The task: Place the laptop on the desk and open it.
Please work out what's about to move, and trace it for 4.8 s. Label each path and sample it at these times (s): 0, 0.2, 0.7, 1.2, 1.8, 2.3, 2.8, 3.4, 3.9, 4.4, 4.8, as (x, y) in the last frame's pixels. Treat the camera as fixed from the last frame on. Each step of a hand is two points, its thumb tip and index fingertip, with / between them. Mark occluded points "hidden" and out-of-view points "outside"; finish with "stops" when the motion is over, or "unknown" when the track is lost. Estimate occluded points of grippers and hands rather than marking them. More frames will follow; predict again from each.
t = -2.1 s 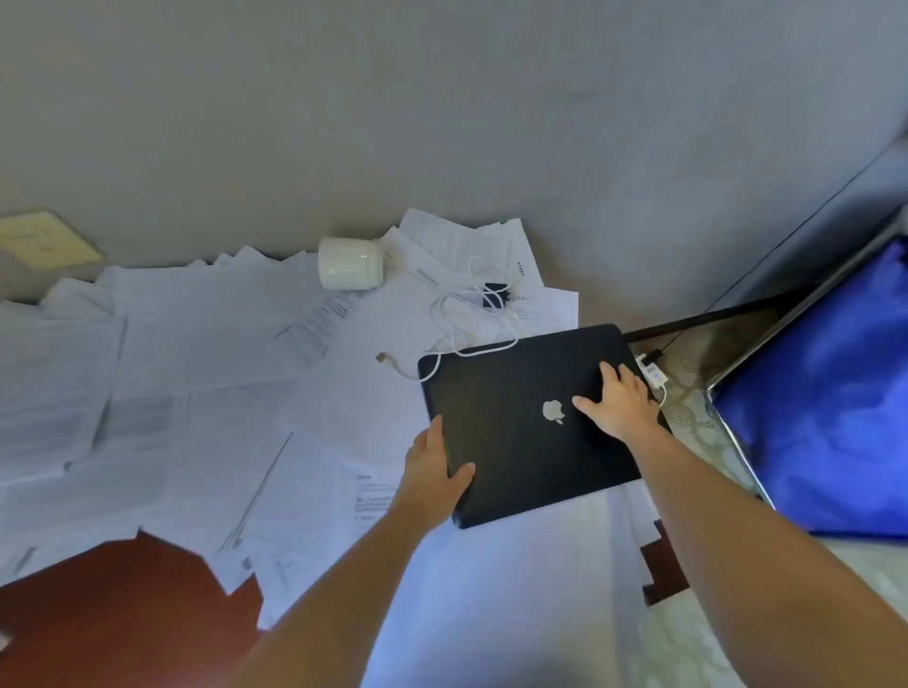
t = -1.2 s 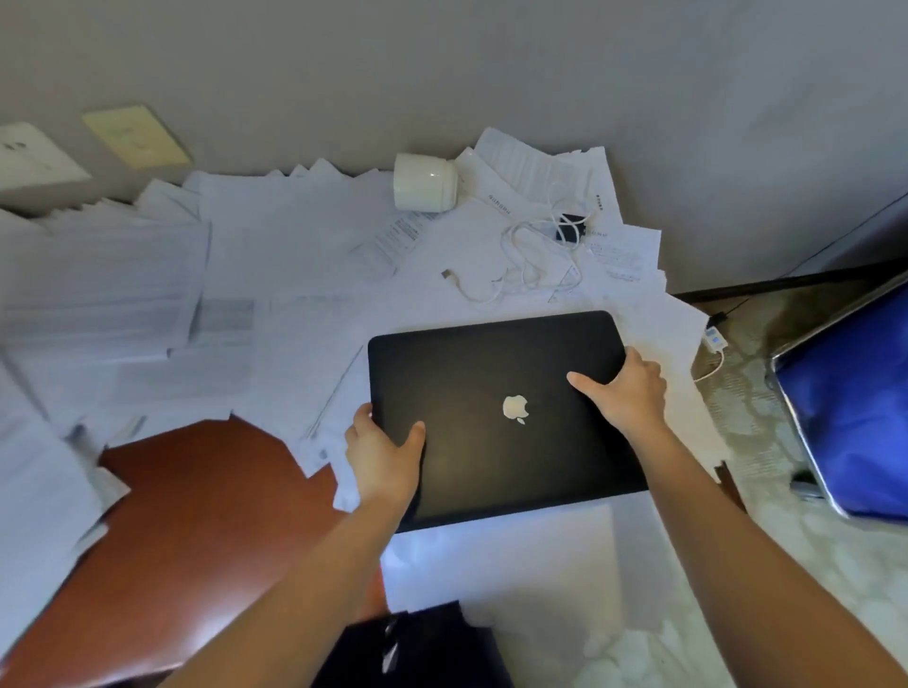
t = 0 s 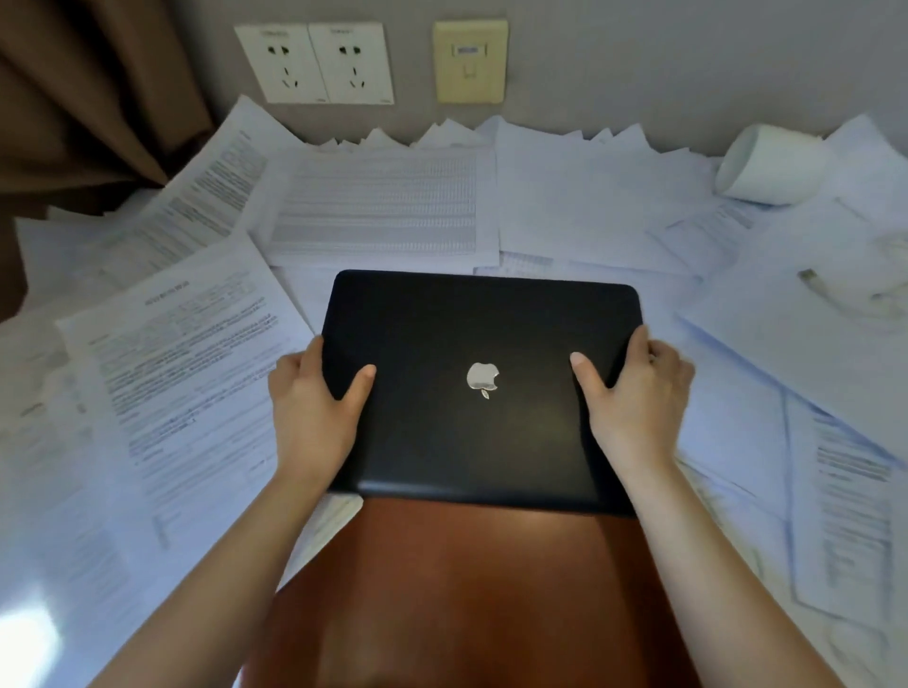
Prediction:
black laptop: (482, 389) (478, 389) (484, 399) (479, 422) (483, 411) (488, 408) (483, 392) (478, 408) (494, 345) (499, 273) (491, 269)
left hand: (363, 366)/(328, 342) (368, 359)/(328, 345) (392, 395)/(345, 363) (403, 493)/(380, 360) (424, 495)/(396, 369) (426, 483)/(394, 393) (408, 439)/(374, 417) (432, 559)/(464, 484) (453, 453)/(466, 376) (467, 418)/(517, 307) (467, 417)/(513, 306)
right hand: (582, 351)/(650, 325) (579, 341)/(638, 320) (546, 364)/(577, 329) (452, 496)/(434, 405) (474, 477)/(483, 414) (503, 428)/(456, 425) (487, 445)/(518, 413) (483, 436)/(526, 410) (487, 289)/(519, 279) (509, 51)/(542, 1) (510, 69)/outside

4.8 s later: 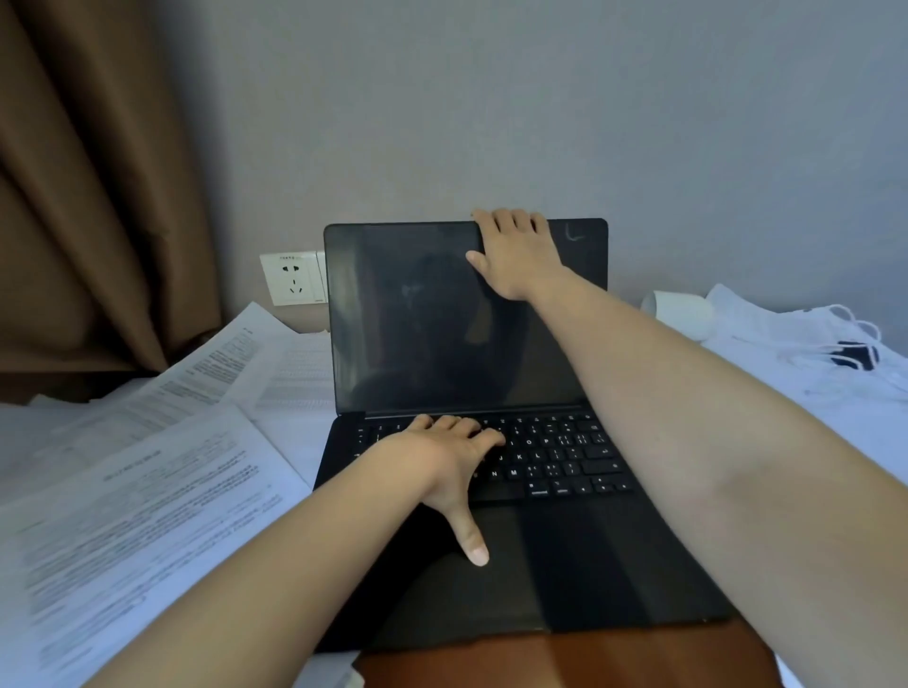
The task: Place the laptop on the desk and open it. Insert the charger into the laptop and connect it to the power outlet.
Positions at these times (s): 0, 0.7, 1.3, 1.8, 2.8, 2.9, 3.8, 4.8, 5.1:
black charger with white cable: (848, 355) (848, 355) (848, 355) (874, 363) (849, 370) (848, 369) (838, 370) stops
left hand: (479, 551)/(505, 427) (680, 470)/(662, 451) (798, 446)/(774, 417) (769, 400)/(757, 416) (626, 431)/(618, 425) (622, 428)/(615, 423) (630, 434)/(606, 428) (681, 464)/(606, 393) (674, 462)/(605, 396)
right hand: (472, 250)/(480, 211) (721, 390)/(710, 394) (823, 418)/(821, 421) (820, 393)/(826, 405) (678, 406)/(680, 448) (662, 408)/(664, 443) (643, 421)/(628, 413) (626, 415)/(628, 410) (625, 415)/(622, 411)

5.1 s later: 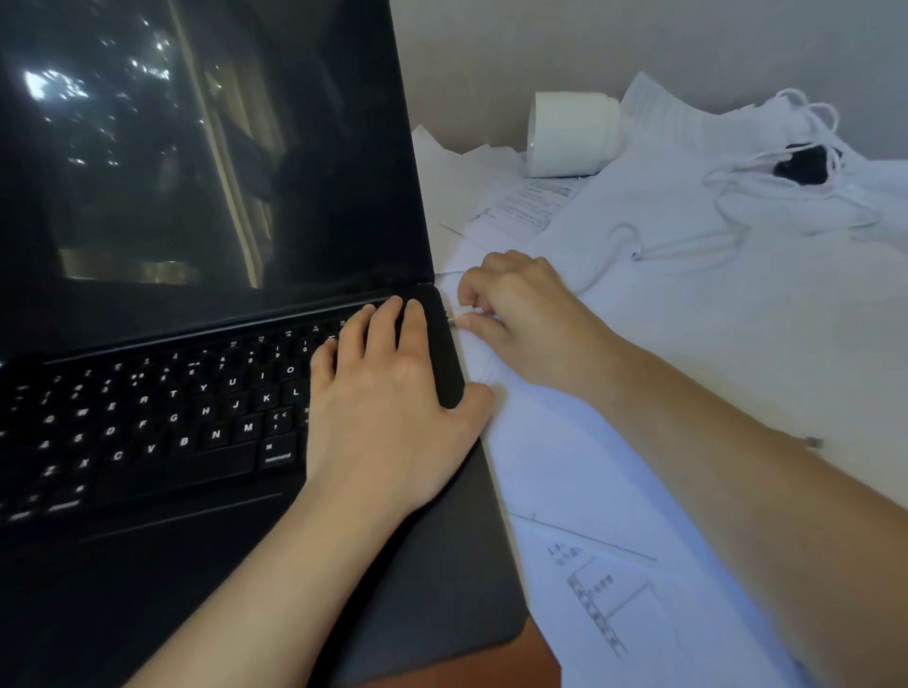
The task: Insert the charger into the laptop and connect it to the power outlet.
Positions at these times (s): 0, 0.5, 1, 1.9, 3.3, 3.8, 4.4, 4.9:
black charger with white cable: (766, 192) (758, 189) (757, 196) (817, 201) (661, 254) (629, 233) (611, 272) (497, 18)
left hand: (481, 383)/(415, 279) (484, 382)/(413, 284) (489, 380)/(420, 280) (492, 359)/(430, 271) (667, 342)/(675, 303) (610, 298)/(617, 310) (634, 236)/(626, 266) outside
right hand: (453, 303)/(458, 294) (457, 305)/(474, 303) (461, 302)/(468, 304) (446, 260)/(488, 285) (663, 282)/(697, 353) (602, 249)/(644, 243) (621, 195)/(614, 166) (599, 21)/outside

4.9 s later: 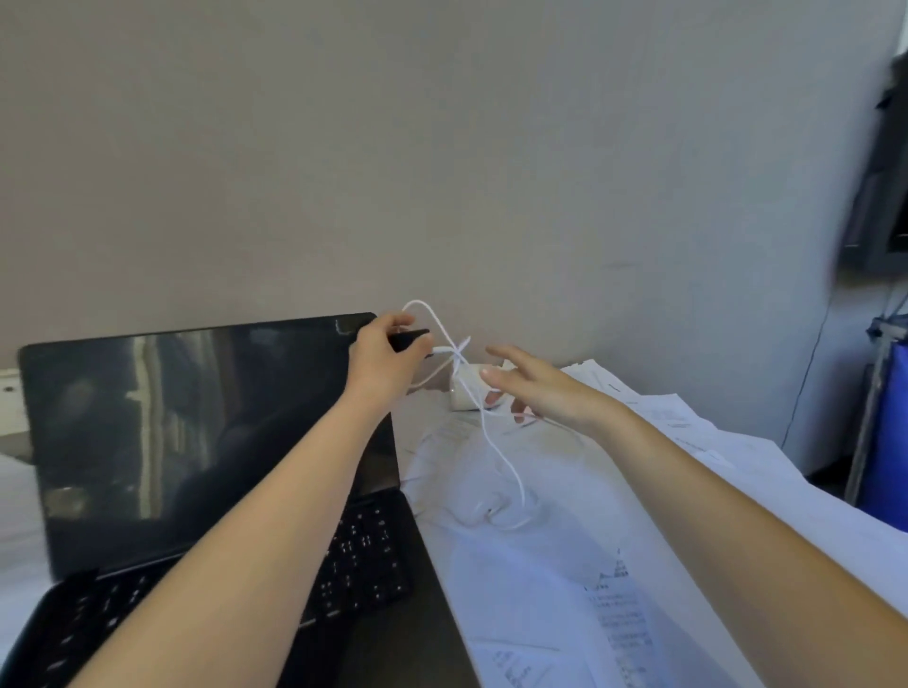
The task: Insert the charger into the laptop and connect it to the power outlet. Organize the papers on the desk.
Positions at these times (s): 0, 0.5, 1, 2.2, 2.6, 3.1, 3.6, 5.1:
black charger with white cable: (433, 355) (393, 258) (147, 260) outside outside outside outside outside
left hand: (428, 334)/(414, 316) (375, 258)/(346, 249) (176, 259)/(152, 260) outside outside outside/(0, 399) outside outside
right hand: (477, 375)/(478, 353) (459, 272)/(456, 286) (283, 274)/(290, 266) outside outside/(5, 408) outside/(19, 405) outside/(8, 403) outside

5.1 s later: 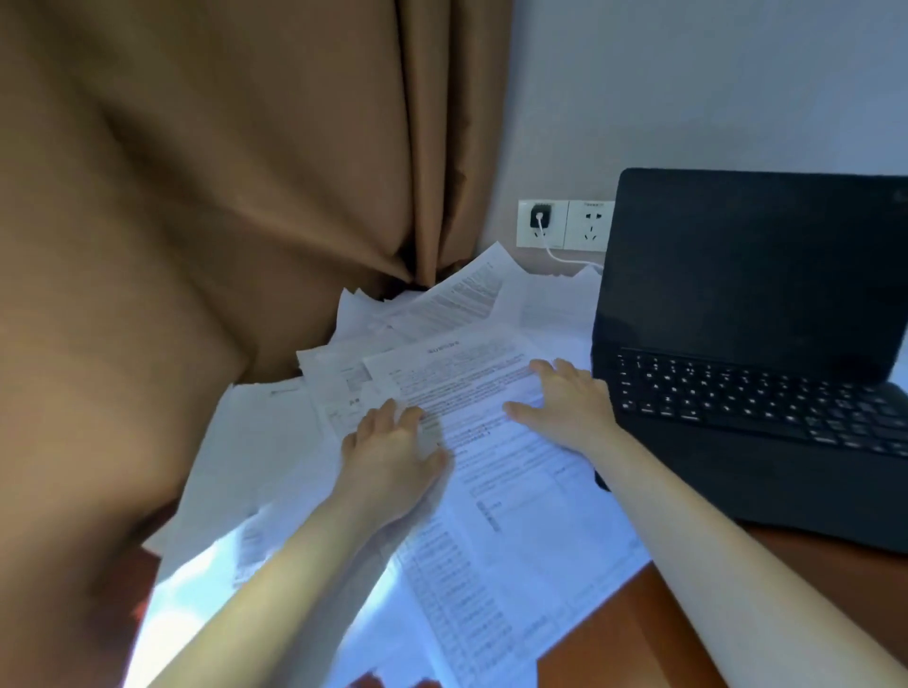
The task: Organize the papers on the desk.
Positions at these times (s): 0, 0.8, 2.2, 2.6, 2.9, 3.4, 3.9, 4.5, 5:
paper sheet with dense text: (475, 418) (445, 349) (359, 325) (378, 365) (351, 369) (391, 392) hidden hidden hidden
papers with round stamp on top sheet: hidden hidden (490, 316) (514, 363) (577, 305) (557, 302) (469, 375) (473, 411) (419, 380)
left hand: (444, 442)/(421, 405) (386, 402)/(366, 376) (314, 381)/(304, 365) (332, 397)/(331, 383) (314, 403)/(307, 395) (354, 406)/(357, 398) (357, 404)/(370, 400) (335, 410)/(361, 415) (325, 369)/(332, 355)
right hand: (503, 402)/(530, 362) (529, 335)/(514, 323) (522, 373)/(510, 369) (540, 367)/(533, 352) (617, 326)/(623, 311) (606, 331)/(608, 317) (528, 362)/(517, 346) (540, 358)/(528, 373) (488, 360)/(487, 348)

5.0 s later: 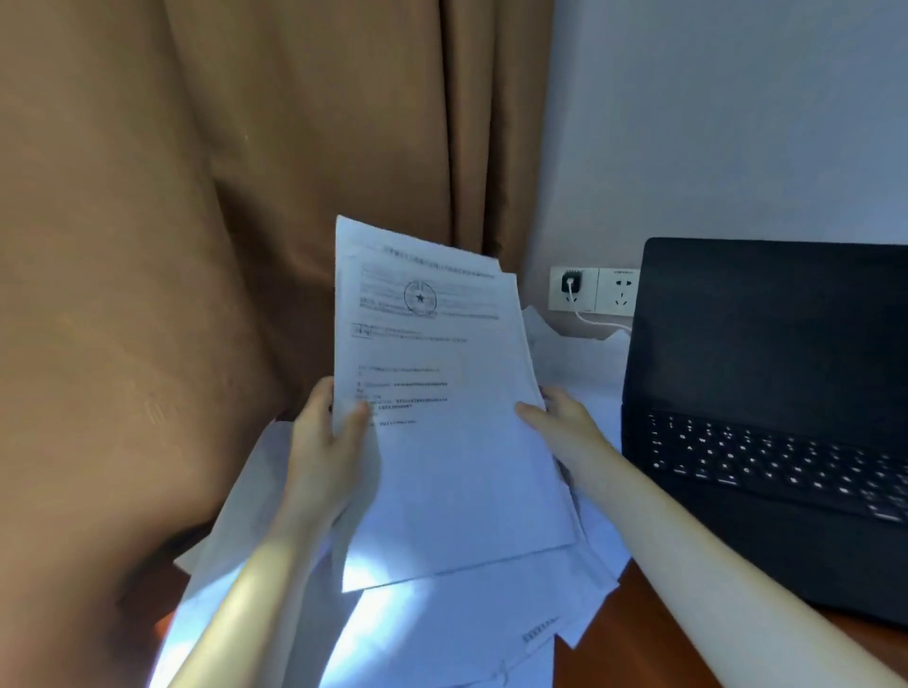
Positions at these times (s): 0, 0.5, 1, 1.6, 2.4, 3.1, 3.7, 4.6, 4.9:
papers with round stamp on top sheet: (447, 418) (430, 351) (425, 423) (431, 434) (428, 491) (435, 544) (439, 539) (436, 535) (432, 545)
paper sheet with printed table: (582, 366) (582, 366) (582, 366) (559, 359) (440, 399) (422, 436) (417, 425) (407, 480) hidden
blank white paper sheet: hidden hidden hidden hidden (559, 371) (559, 371) (564, 370) (413, 407) (428, 442)
left hand: (361, 400)/(368, 387) (358, 384)/(353, 364) (352, 407)/(352, 397) (359, 410)/(365, 398) (348, 424)/(373, 427) (357, 415)/(370, 435) (355, 414)/(360, 413) (354, 404)/(365, 426) (356, 428)/(362, 418)
right hand: (515, 404)/(514, 393) (500, 374)/(509, 337) (555, 407)/(564, 375) (580, 381)/(574, 380) (538, 406)/(519, 421) (510, 445)/(514, 403) (579, 399)/(588, 411) (432, 454)/(484, 454) (503, 421)/(519, 432)

